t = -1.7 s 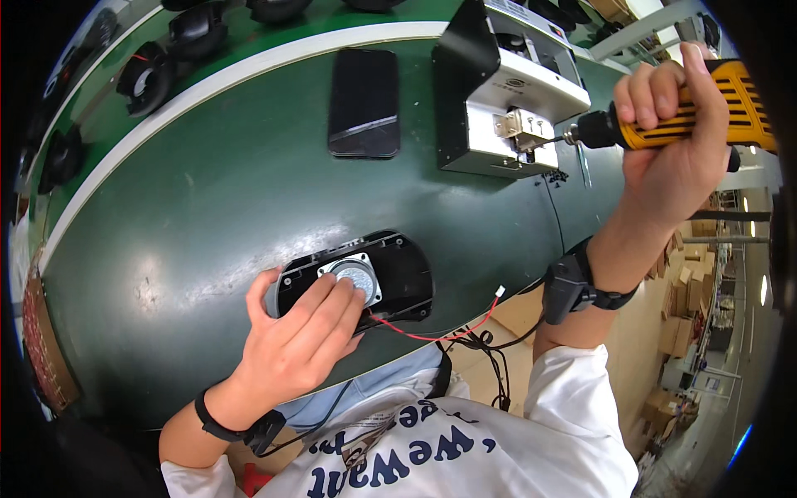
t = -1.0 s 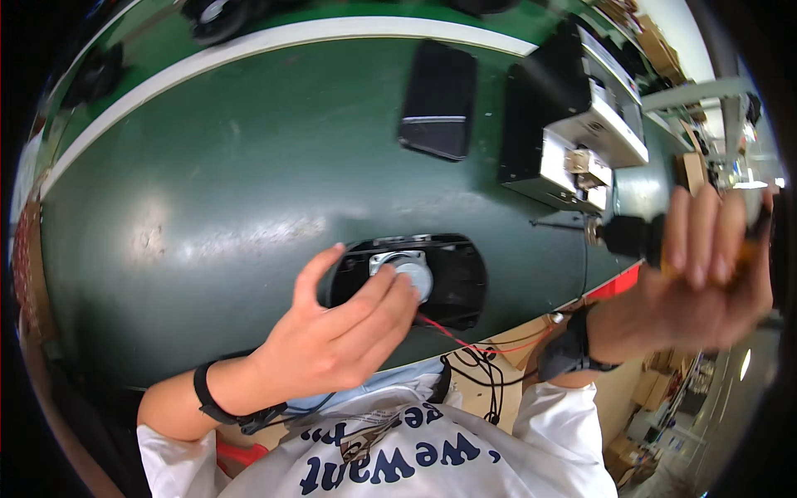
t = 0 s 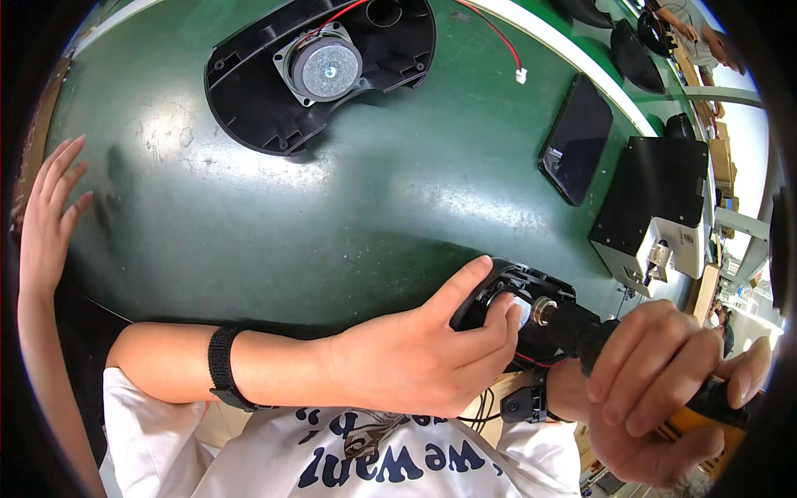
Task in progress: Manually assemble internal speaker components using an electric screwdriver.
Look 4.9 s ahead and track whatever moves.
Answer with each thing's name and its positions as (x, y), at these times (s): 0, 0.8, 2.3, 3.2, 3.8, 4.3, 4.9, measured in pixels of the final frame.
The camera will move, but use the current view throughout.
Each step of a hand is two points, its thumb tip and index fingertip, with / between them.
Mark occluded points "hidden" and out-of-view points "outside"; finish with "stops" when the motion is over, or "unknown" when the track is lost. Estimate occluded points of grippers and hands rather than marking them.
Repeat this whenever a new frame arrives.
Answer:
yellow electric screwdriver: (648, 371) (657, 373) (658, 375) (650, 381) (640, 373) (637, 383) (702, 396)
left hand: (472, 358)/(484, 334) (473, 358)/(488, 331) (474, 364)/(494, 332) (476, 363)/(492, 330) (474, 362)/(476, 339) (473, 359)/(478, 339) (463, 341)/(483, 331)

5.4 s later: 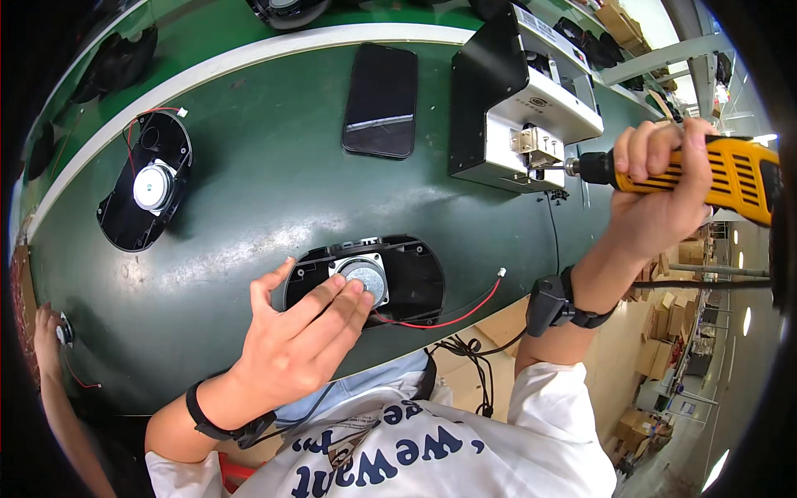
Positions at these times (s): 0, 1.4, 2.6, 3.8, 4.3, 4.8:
yellow electric screwdriver: (682, 168) (523, 338) (499, 339) (500, 339) (494, 351) (554, 366)
black housing with wired speaker: (364, 281) (374, 281) (377, 279) (377, 275) (377, 277) (387, 275)
left hand: (345, 323)/(361, 302) (357, 319)/(370, 302) (361, 319)/(374, 300) (363, 318)/(374, 297) (361, 320)/(372, 294) (371, 312)/(381, 295)
right hand: (700, 131)/(680, 130) (539, 453)/(581, 318) (483, 458)/(537, 339) (500, 459)/(544, 331) (531, 463)/(532, 371) (457, 415)/(521, 333)

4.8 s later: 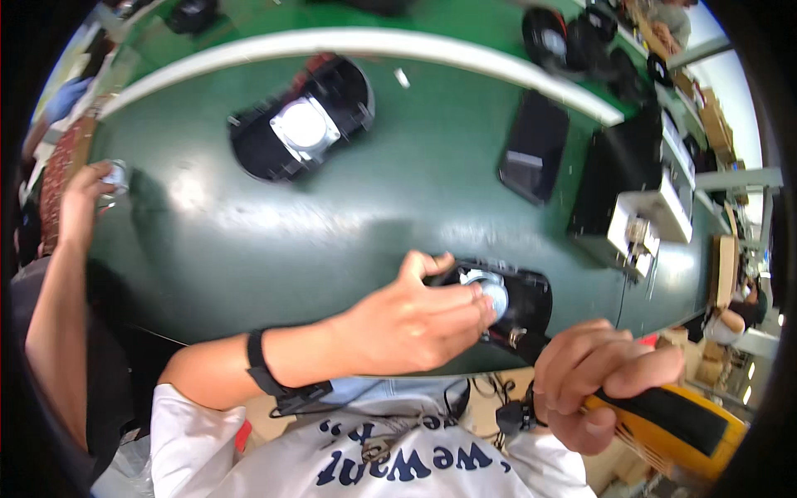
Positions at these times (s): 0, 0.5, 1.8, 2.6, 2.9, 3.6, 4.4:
yellow electric screwdriver: (635, 405) (726, 323) (711, 184) stops
black housing with wired speaker: (491, 303) (443, 213) (270, 4) (270, 4) (270, 4) hidden hidden
black housing with wired speaker: (301, 122) (301, 122) (330, 169) (389, 260) (413, 276) (417, 296) (417, 294)
left hand: (460, 330)/(479, 318) (409, 290)/(424, 238) (330, 204)/(312, 118) (376, 288)/(404, 164) (402, 333)/(397, 219) (408, 358)/(411, 252) (407, 352)/(414, 250)
right hand: (566, 430)/(627, 377) (719, 360)/(737, 272) (516, 249)/(532, 243) (411, 290)/(420, 236) (424, 301)/(435, 287) (429, 306)/(459, 282) (420, 307)/(450, 282)

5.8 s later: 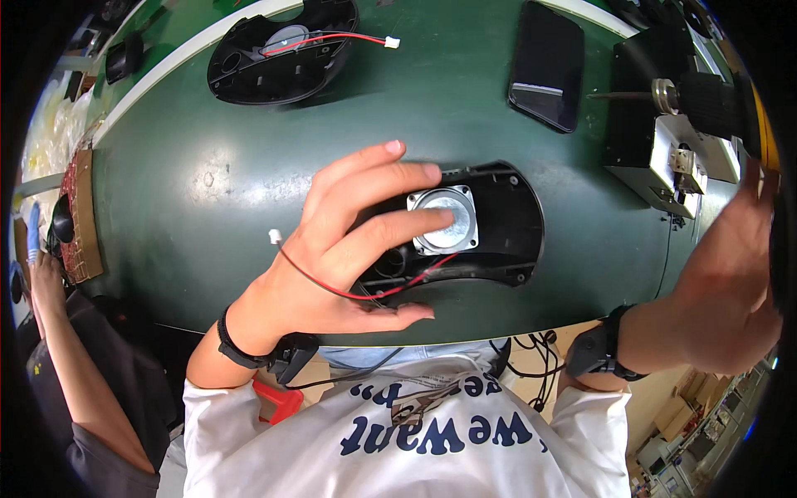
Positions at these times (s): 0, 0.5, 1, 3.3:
left hand: (413, 298)/(437, 219) (416, 291)/(446, 269) (426, 295)/(438, 272) (419, 289)/(456, 258)

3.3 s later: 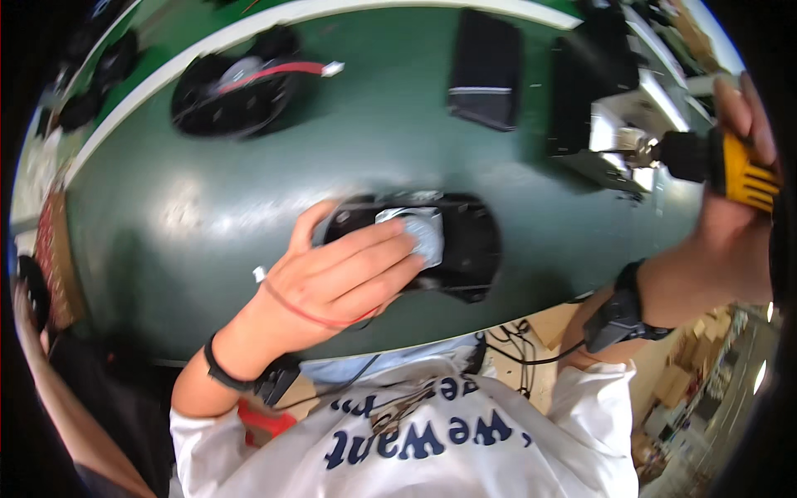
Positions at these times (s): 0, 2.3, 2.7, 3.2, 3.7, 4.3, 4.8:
yellow electric screwdriver: (735, 168) (466, 222) (448, 213) (536, 234) (758, 193) (672, 282) (604, 278)
black housing with wired speaker: (413, 244) (473, 251) (470, 250) (459, 246) (460, 235) (464, 225) (462, 226)
left hand: (385, 295)/(413, 261) (446, 299)/(454, 285) (436, 300)/(442, 288) (442, 298)/(453, 270) (421, 285)/(464, 250) (429, 269)/(463, 242) (432, 267)/(459, 247)

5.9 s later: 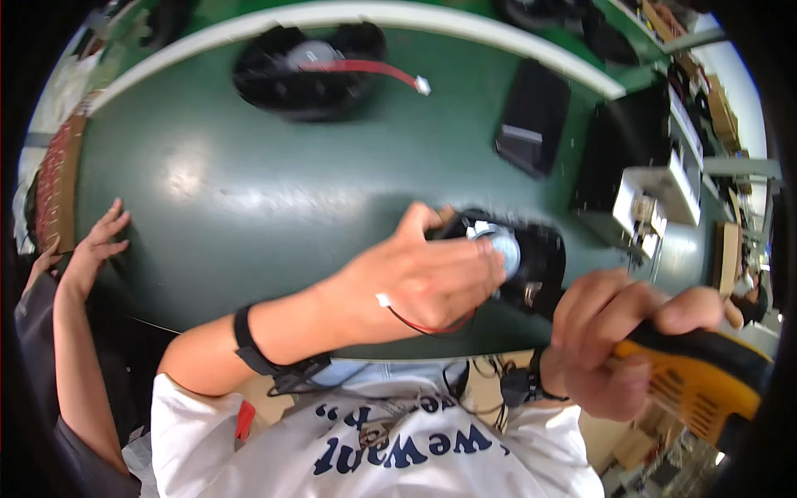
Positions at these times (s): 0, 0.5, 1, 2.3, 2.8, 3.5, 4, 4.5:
yellow electric screwdriver: (654, 355) hidden (734, 238) (758, 279) (693, 199) stops
black housing with wired speaker: (498, 258) (491, 256) outside outside stops
black housing with wired speaker: (311, 70) (311, 70) (311, 70) (379, 159) (436, 268) (430, 264) (432, 265) (446, 269)
left hand: (460, 293)/(496, 275) (453, 295)/(491, 263) (326, 1)/outside (344, 193)/(390, 103) (398, 297)/(445, 186) (423, 329)/(445, 194) (422, 329)/(446, 197) (422, 321)/(445, 248)
right hand: (627, 378)/(677, 305) (677, 363)/(704, 275) (644, 227)/(654, 181) (685, 293)/(666, 184) (505, 272)/(520, 259) (446, 268)/(466, 238) (442, 266)/(467, 239) (439, 268)/(459, 238)

